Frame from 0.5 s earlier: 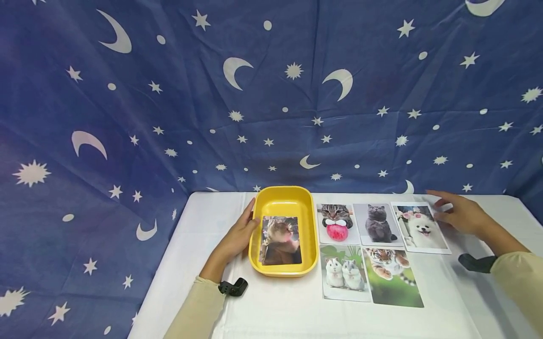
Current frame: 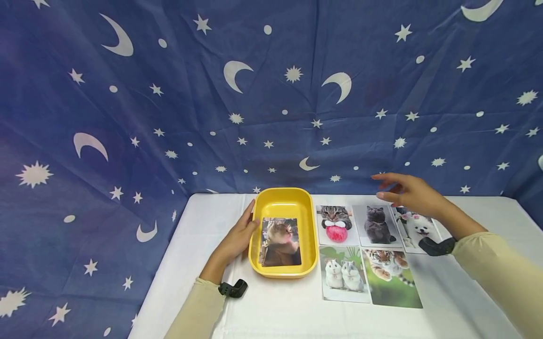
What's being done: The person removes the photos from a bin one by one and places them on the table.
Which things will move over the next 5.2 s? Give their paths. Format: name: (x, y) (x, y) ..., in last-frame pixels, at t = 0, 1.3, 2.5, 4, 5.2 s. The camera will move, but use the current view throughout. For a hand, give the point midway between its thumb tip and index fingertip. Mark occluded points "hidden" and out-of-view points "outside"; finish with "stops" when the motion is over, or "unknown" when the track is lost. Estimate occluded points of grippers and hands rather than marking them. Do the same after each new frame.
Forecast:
glossy photo of a brown animal: (280, 242) (280, 243) (283, 248) (412, 238) (442, 283)
right hand: (372, 186) (273, 228) (281, 236) (415, 221) (441, 261)

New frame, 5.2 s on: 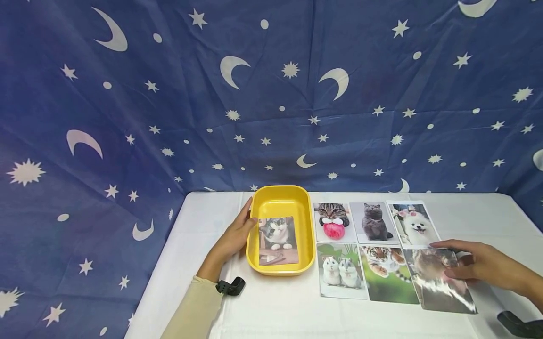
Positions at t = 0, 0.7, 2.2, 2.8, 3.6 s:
photo of a gray and white cat: (277, 241) (277, 241) (278, 245) (278, 244) (426, 215)
right hand: (437, 257) (366, 230) (275, 225) (280, 230) (433, 202)

